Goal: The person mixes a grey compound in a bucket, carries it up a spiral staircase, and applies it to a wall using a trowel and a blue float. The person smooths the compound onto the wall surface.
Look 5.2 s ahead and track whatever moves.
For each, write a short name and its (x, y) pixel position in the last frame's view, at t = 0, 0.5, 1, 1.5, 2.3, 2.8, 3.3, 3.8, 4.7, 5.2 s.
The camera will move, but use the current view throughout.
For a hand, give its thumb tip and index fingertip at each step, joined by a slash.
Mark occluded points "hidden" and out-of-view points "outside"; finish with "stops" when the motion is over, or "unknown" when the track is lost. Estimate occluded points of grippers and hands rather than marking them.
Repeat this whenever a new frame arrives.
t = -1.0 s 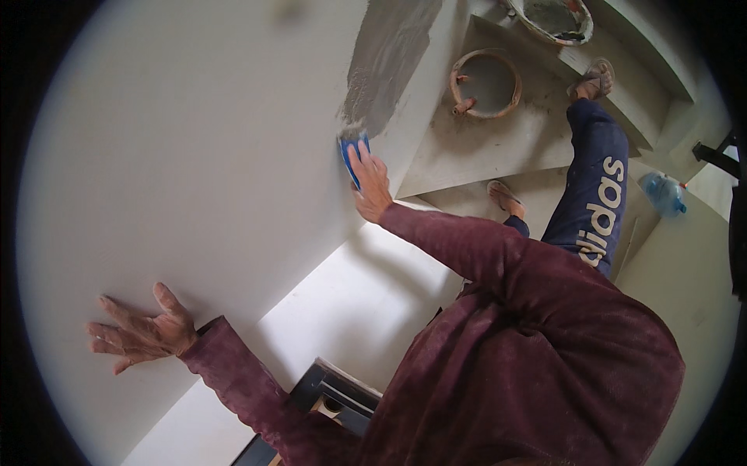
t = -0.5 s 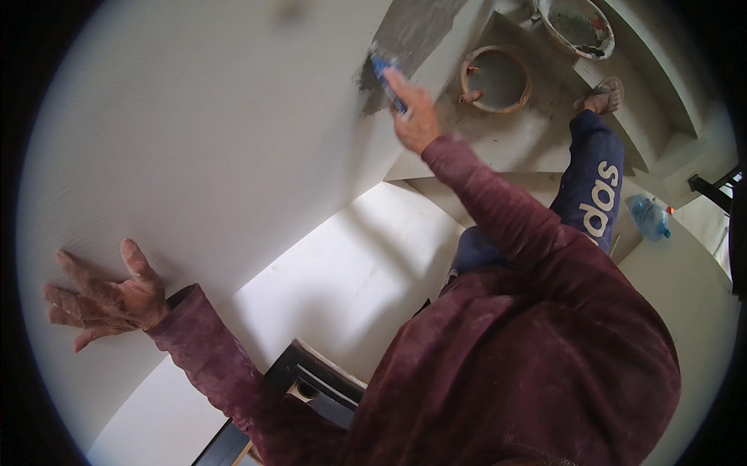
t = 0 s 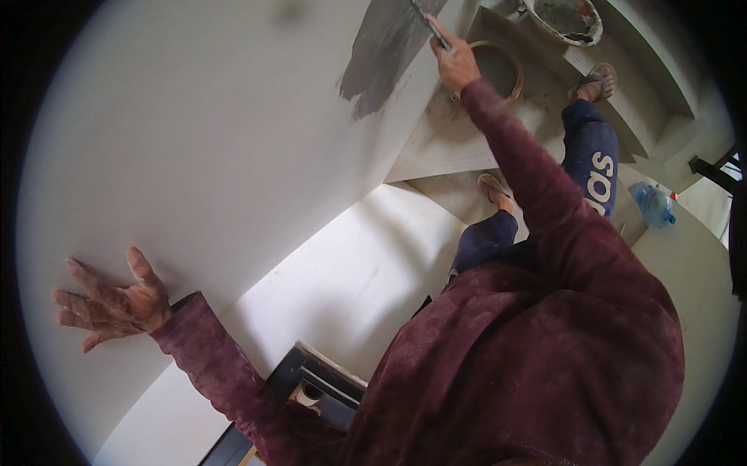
blue plastering scraper: (428, 23) (383, 127) (387, 152) (367, 161) (397, 15) outside outside (464, 13) (468, 32) (431, 14)
left hand: (137, 241)/(76, 248) (137, 244)/(74, 249) (138, 245)/(74, 250) (140, 243)/(75, 248) (135, 248)/(76, 257) (135, 248)/(78, 265) (134, 260)/(78, 278) (133, 261)/(71, 284) (131, 255)/(67, 277) (133, 257)/(68, 284)
right hand: (430, 49)/(427, 25) (385, 148)/(379, 118) (387, 167)/(384, 137) (379, 167)/(366, 147) (407, 36)/(397, 9) outside outside (457, 22)/(453, 3) (467, 39)/(471, 25) (424, 38)/(442, 8)

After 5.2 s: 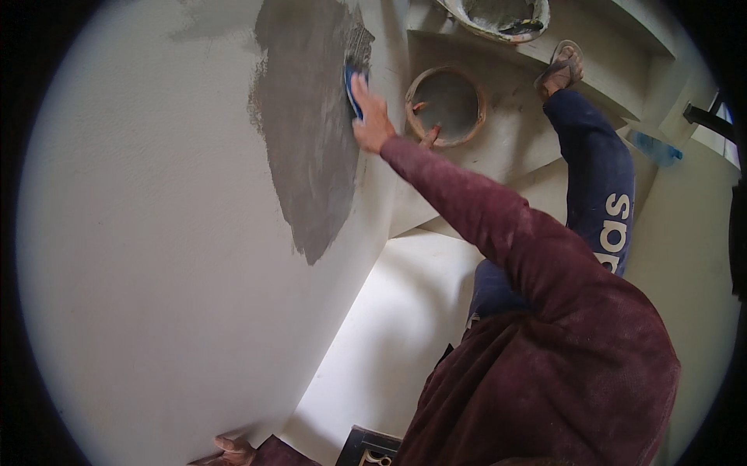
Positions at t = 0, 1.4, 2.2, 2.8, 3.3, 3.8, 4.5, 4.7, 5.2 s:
blue plastering scraper: (353, 89) (382, 100) (378, 35) (374, 41) (397, 53) (367, 54) (376, 55) (361, 153) (346, 106)
left hand: (220, 440)/outside (233, 422)/(203, 446) unknown
right hand: (359, 118)/(359, 75) (385, 112)/(375, 91) (390, 56)/(380, 35) (380, 59)/(377, 40) (389, 48)/(389, 53) (361, 55)/(354, 46) (385, 77)/(372, 59) (383, 150)/(367, 131) (360, 121)/(353, 93)

